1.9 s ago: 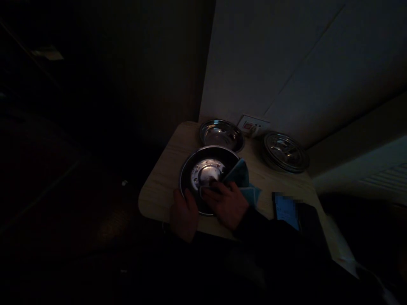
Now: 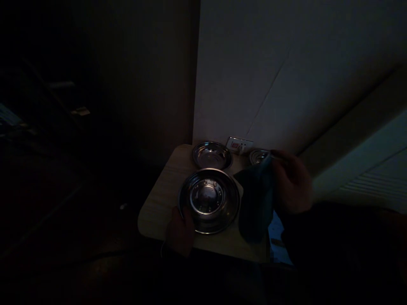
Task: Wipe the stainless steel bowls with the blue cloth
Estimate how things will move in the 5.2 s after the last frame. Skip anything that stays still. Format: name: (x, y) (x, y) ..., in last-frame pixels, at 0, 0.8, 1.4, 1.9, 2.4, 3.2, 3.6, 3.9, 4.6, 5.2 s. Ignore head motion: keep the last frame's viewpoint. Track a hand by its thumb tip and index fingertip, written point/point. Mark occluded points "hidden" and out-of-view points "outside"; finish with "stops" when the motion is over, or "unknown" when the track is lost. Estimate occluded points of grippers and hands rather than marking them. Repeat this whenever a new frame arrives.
large stainless steel bowl: (209, 201) (211, 201) (208, 206) (212, 203) (209, 198) (209, 194) (208, 192) (210, 192) (216, 197) (214, 198)
blue cloth: (256, 199) (227, 200) (224, 204) (230, 203) (232, 204) (219, 204) (228, 202) (215, 203) (230, 206) (214, 200)
left hand: (185, 208)/(185, 213) (186, 207)/(187, 209) (182, 208)/(184, 199) (185, 207)/(185, 198) (184, 209)/(178, 201) (185, 204)/(184, 199) (186, 203)/(185, 199) (185, 204)/(185, 201) (189, 205)/(187, 200) (189, 206)/(188, 203)
right hand: (272, 162)/(269, 153) (222, 217)/(217, 210) (215, 223)/(210, 216) (219, 215)/(213, 210) (220, 226)/(214, 219) (203, 226)/(201, 223) (218, 224)/(213, 221) (199, 226)/(199, 223) (217, 233)/(211, 228) (207, 220)/(204, 220)

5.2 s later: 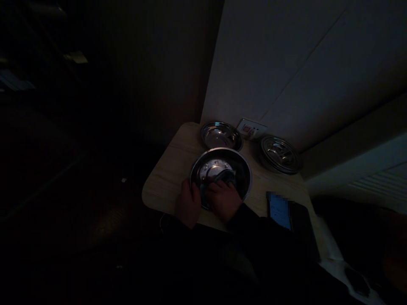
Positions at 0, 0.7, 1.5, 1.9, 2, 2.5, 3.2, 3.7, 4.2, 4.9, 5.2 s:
blue cloth: (220, 180) (234, 181) (218, 171) (217, 167) (218, 170) (255, 176) (235, 190) (219, 182) (225, 185) (226, 188) (239, 190)
left hand: (194, 184)/(193, 181) (196, 185)/(195, 181) (193, 184)/(193, 180) (192, 183)/(193, 180) (190, 183)/(192, 181) (194, 184)/(191, 177) (195, 181)/(196, 175) (192, 182)/(195, 186) (193, 183)/(195, 188) (194, 183)/(195, 189) (198, 180)/(198, 180)
right hand: (211, 199)/(208, 198) (220, 201)/(220, 204) (203, 189)/(202, 189) (198, 181)/(197, 181) (200, 186)/(199, 187) (238, 190)/(233, 186) (221, 206)/(217, 198) (201, 199)/(200, 198) (210, 207)/(207, 204) (210, 207)/(209, 206) (223, 209)/(218, 203)

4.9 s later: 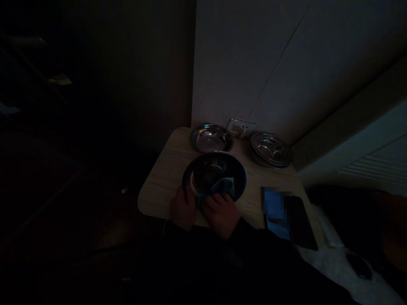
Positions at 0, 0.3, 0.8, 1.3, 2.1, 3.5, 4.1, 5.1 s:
blue cloth: (220, 188) (233, 188) (230, 187) (215, 170) (218, 169) (216, 169) (229, 177) (215, 163)
left hand: (188, 187)/(190, 193) (191, 183)/(191, 183) (195, 187)/(191, 177) (193, 184)/(192, 180) (194, 185)/(195, 183) (193, 185)/(196, 183) (195, 184)/(198, 187) (193, 184)/(197, 187)
right hand: (205, 208)/(205, 207) (218, 209)/(213, 203) (217, 206)/(214, 201) (200, 187)/(201, 188) (203, 186)/(204, 188) (203, 189)/(202, 188) (211, 196)/(210, 197) (199, 178)/(200, 178)

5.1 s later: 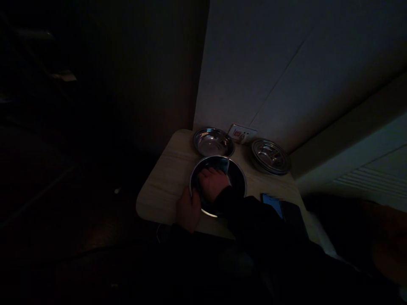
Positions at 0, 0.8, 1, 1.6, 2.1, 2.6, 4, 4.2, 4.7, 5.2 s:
blue cloth: (217, 169) (234, 181) (219, 173) (230, 185) (228, 184) (228, 180) (226, 198) (242, 201) (248, 185) (243, 204)
left hand: (195, 189)/(198, 192) (196, 190)/(200, 193) (195, 189)/(199, 191) (198, 190)/(200, 190) (199, 190)/(202, 192) (198, 190)/(199, 191) (194, 193)/(193, 193) (196, 193)/(194, 192) (196, 193)/(195, 191) (198, 193)/(193, 181)
right hand: (201, 183)/(201, 183) (217, 199)/(213, 196) (202, 189)/(202, 187) (213, 200)/(211, 197) (211, 200)/(209, 197) (212, 197)/(211, 199) (212, 220)/(209, 211) (226, 221)/(220, 213) (235, 204)/(232, 205) (226, 210)/(223, 203)

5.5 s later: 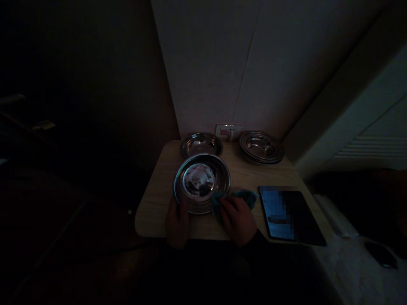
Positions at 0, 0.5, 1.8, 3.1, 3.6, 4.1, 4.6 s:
large stainless steel bowl: (202, 184) (204, 182) (214, 195) (212, 193) (212, 194) (213, 193) (216, 196)
blue cloth: (235, 199) (234, 200) (233, 181) (209, 180) (210, 181) (218, 170) (220, 184)
left hand: (183, 200)/(181, 191) (185, 200)/(184, 191) (190, 186)/(194, 187) (186, 192)/(190, 186) (185, 191)/(189, 186) (187, 192)/(192, 187) (189, 192)/(194, 188)
right hand: (222, 209)/(218, 200) (223, 209)/(218, 200) (220, 197)/(215, 193) (202, 203)/(203, 204) (202, 203)/(202, 205) (199, 181)/(199, 180) (210, 209)/(209, 208)

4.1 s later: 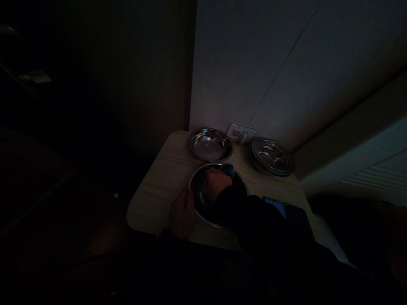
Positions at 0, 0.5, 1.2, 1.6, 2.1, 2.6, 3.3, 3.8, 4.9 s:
blue cloth: (225, 172) (225, 187) (227, 191) (216, 187) (216, 187) (215, 191) (209, 187) (214, 205) (221, 200)
left hand: (191, 190)/(195, 185) (193, 191)/(198, 186) (192, 192)/(195, 188) (192, 193)/(194, 188) (193, 195)/(195, 189) (194, 195)/(196, 189) (195, 195)/(196, 190) (196, 184)/(200, 178) (198, 197)/(197, 186)
right hand: (204, 180)/(203, 178) (211, 212)/(209, 211) (211, 217)/(210, 215) (204, 186)/(203, 182) (214, 204)/(204, 191) (217, 200)/(209, 191) (208, 189)/(204, 189) (212, 211)/(209, 214) (223, 202)/(214, 201)

